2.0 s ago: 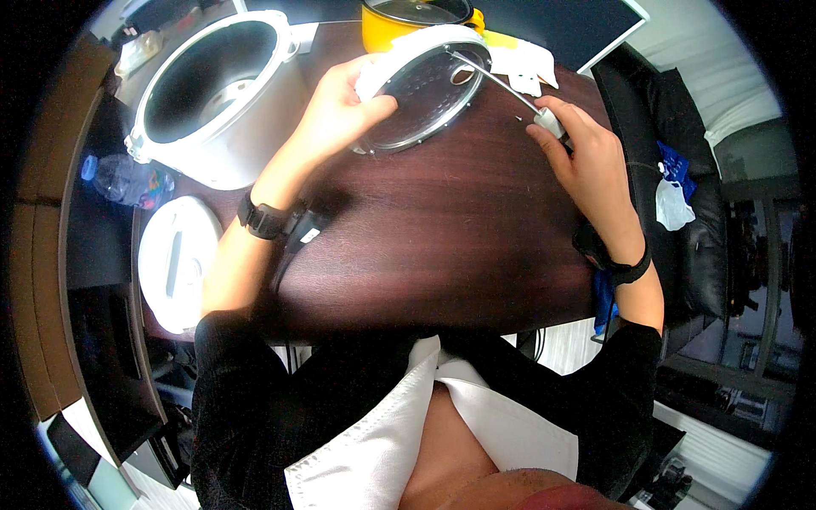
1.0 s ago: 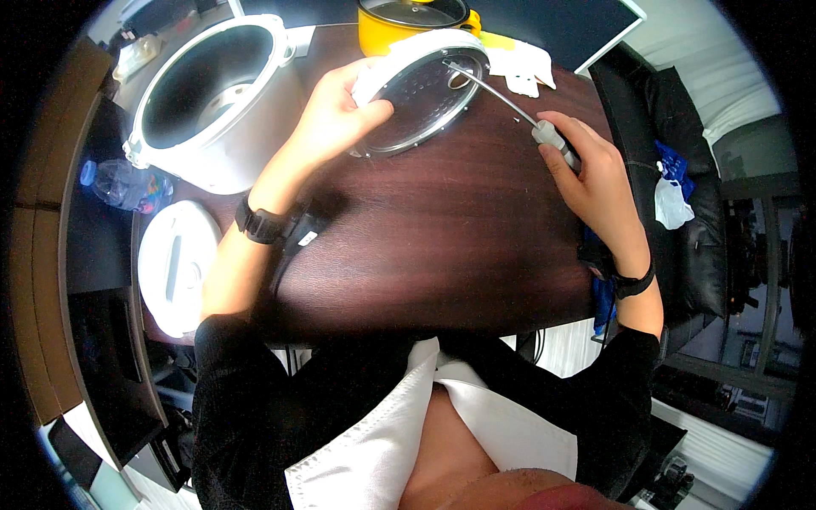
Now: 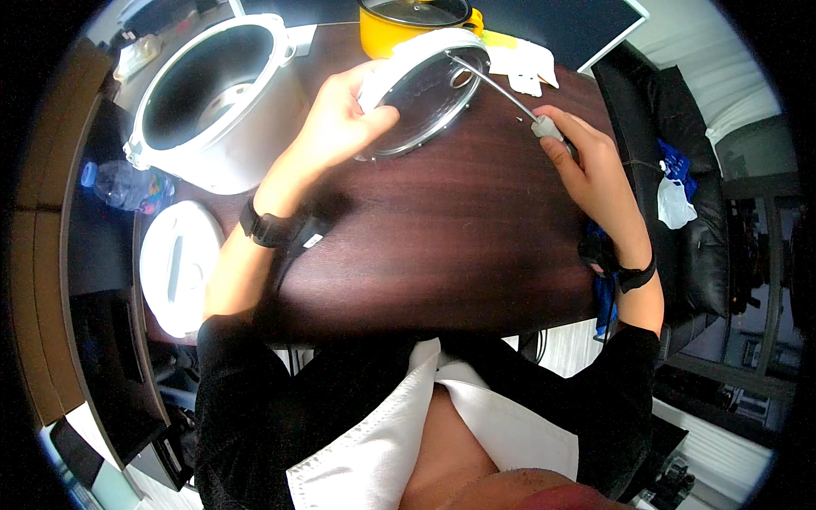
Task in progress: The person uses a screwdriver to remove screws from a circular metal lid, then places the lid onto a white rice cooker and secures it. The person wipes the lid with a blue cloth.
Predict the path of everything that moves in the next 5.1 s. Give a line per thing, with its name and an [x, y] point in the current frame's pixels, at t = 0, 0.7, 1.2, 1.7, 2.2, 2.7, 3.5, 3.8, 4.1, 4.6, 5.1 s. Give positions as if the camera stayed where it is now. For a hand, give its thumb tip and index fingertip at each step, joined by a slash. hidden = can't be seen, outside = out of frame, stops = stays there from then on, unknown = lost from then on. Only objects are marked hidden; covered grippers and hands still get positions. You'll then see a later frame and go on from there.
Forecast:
screwdriver with grey handle: [523, 108] [528, 121] [527, 114] [538, 98] [518, 137] [527, 96] [507, 117] [503, 124] [483, 143] [519, 127] [518, 112]
left hand: [390, 111]/[405, 69] [389, 106]/[402, 65] [390, 106]/[403, 67] [395, 115]/[409, 73] [393, 113]/[406, 72] [386, 103]/[403, 35] [391, 110]/[405, 46] [400, 109]/[392, 60] [395, 108]/[384, 57] [393, 99]/[392, 52] [390, 100]/[385, 53]
right hand: [542, 141]/[538, 113] [546, 152]/[542, 129] [549, 147]/[548, 117] [571, 129]/[567, 98] [540, 146]/[507, 145] [552, 126]/[560, 107] [523, 136]/[528, 153] [519, 143]/[514, 162] [498, 149]/[475, 175] [536, 148]/[539, 148] [532, 135]/[539, 129]

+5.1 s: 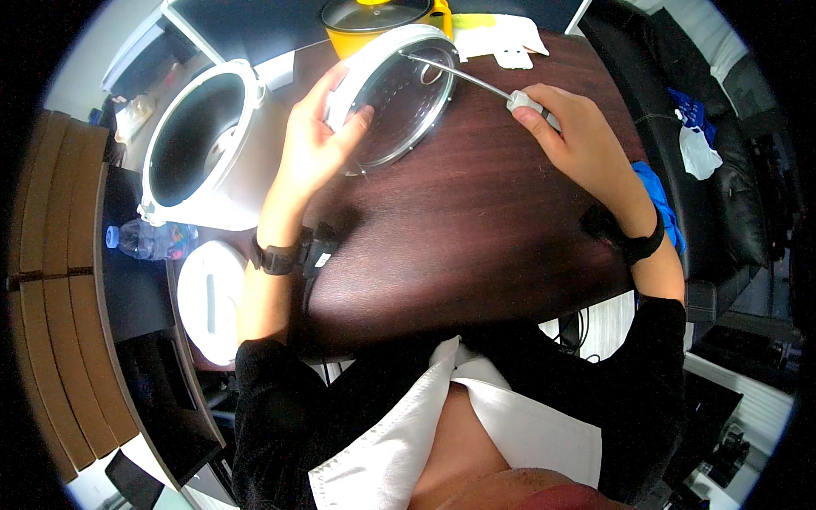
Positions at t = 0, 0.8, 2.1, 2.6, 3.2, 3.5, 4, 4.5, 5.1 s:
screwdriver with grey handle: [497, 92] [510, 94] [504, 93] [495, 109] [506, 84] [499, 88] [499, 130] [517, 103] [516, 89]
left hand: [368, 112]/[352, 67] [373, 115]/[354, 69] [370, 112]/[353, 68] [375, 121]/[354, 71] [367, 130]/[367, 70] [369, 132]/[367, 67] [376, 134]/[375, 68] [373, 131]/[376, 67] [368, 136]/[375, 71]
right hand: [517, 112]/[525, 104] [526, 115]/[535, 107] [524, 113]/[532, 99] [515, 124]/[514, 133] [525, 103]/[539, 92] [519, 103]/[523, 102] [511, 123]/[497, 163] [532, 127]/[543, 112] [537, 109]/[544, 94]

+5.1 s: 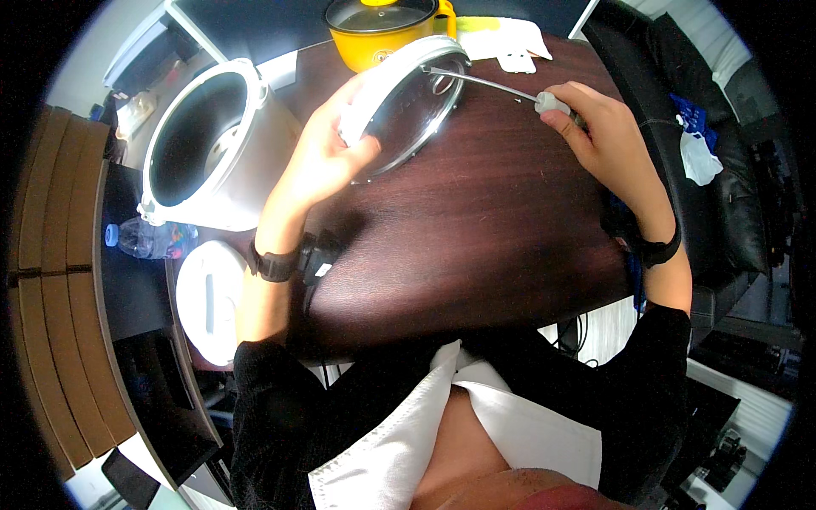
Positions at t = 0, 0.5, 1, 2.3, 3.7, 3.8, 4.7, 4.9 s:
screwdriver with grey handle: [522, 94] [500, 110] [494, 124] [458, 41] [458, 46] [458, 45] [443, 46] [444, 47]
left hand: [372, 139]/[380, 73] [371, 140]/[377, 69] [374, 131]/[366, 66] [384, 131]/[376, 85] [342, 117]/[330, 96] [342, 116]/[329, 92] [349, 107]/[337, 94] [348, 105]/[335, 94]
right hand: [542, 115]/[549, 100] [517, 126]/[512, 131] [509, 129]/[498, 154] [452, 73]/[454, 34] [467, 81]/[463, 62] [467, 82]/[462, 64] [452, 78]/[450, 60] [451, 79]/[452, 62]

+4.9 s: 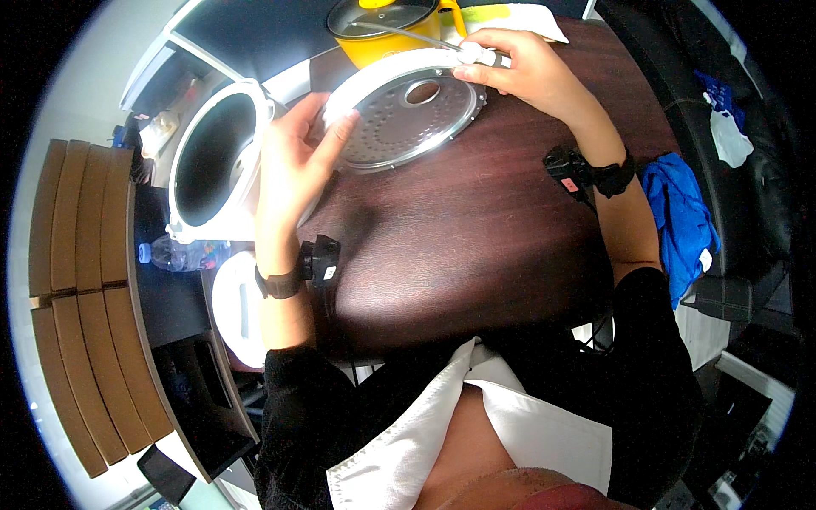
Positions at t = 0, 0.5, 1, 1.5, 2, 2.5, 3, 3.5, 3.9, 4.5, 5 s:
round metal lid with white rim: [404, 111] [400, 117] [386, 104] [394, 107] stops
screwdriver with grey handle: [445, 45] [433, 51] [501, 75] [502, 89] [508, 88] [516, 91] [519, 93] [498, 128] [509, 108] [508, 90] [505, 108]
left hand: [353, 117]/[341, 105] [374, 123]/[356, 107] [360, 102]/[348, 93] [374, 118]/[368, 102] [374, 115]/[365, 87] [379, 114]/[364, 67] [382, 121]/[371, 78] stops
right hand: [456, 77]/[457, 58] [444, 81]/[445, 52] [519, 101]/[533, 91] [529, 111]/[527, 84] [534, 115]/[531, 89] [541, 118]/[539, 91] [541, 118]/[539, 94] [522, 130]/[489, 161] [524, 130]/[522, 137] [524, 115]/[535, 101] [520, 110]/[513, 142]

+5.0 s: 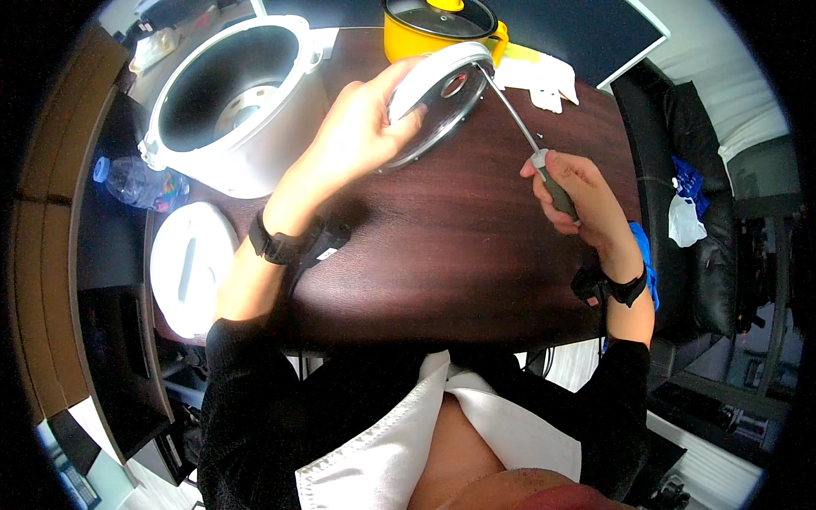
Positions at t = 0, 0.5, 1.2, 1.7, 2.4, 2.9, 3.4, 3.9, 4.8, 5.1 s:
round metal lid with white rim: [436, 106] [438, 105] [432, 105] [432, 105] [434, 105] [434, 106] [429, 105] [420, 110] stops
screwdriver with grey handle: [534, 145] [547, 131] [540, 132] [543, 131] [537, 131] [543, 133] [531, 150] [529, 126] [500, 134] [480, 163]
left hand: [422, 111]/[428, 71] [421, 106]/[422, 65] [414, 106]/[415, 81] [412, 104]/[410, 84] [413, 105]/[413, 82] [414, 111]/[416, 81] [414, 113]/[413, 82] [404, 120]/[406, 73] [396, 107]/[412, 64] [397, 104]/[413, 62]
right hand: [548, 153]/[527, 176] [555, 158]/[562, 153] [548, 157]/[559, 145] [550, 157]/[562, 144] [544, 157]/[555, 145] [550, 157]/[561, 149] [551, 146]/[523, 183] [540, 154]/[551, 141] [513, 155]/[516, 158] [493, 168]/[473, 195]

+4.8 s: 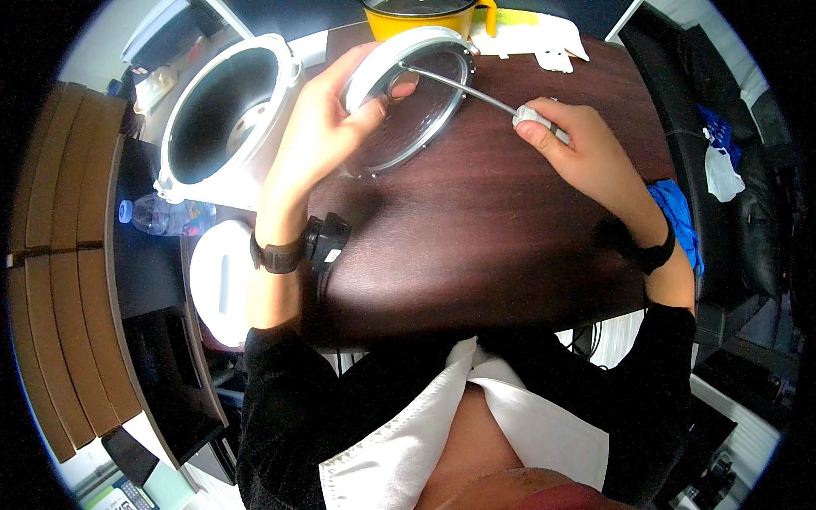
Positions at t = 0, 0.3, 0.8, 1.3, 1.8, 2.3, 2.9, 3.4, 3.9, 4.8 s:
screwdriver with grey handle: [501, 106] [485, 139] [513, 111] [515, 108] [497, 128] [516, 109] stops
right hand: [518, 126]/[525, 128] [500, 142]/[485, 174] [526, 138]/[539, 125] [529, 136]/[543, 114] [509, 142]/[503, 158] [531, 139]/[540, 123] [538, 133]/[554, 109] stops

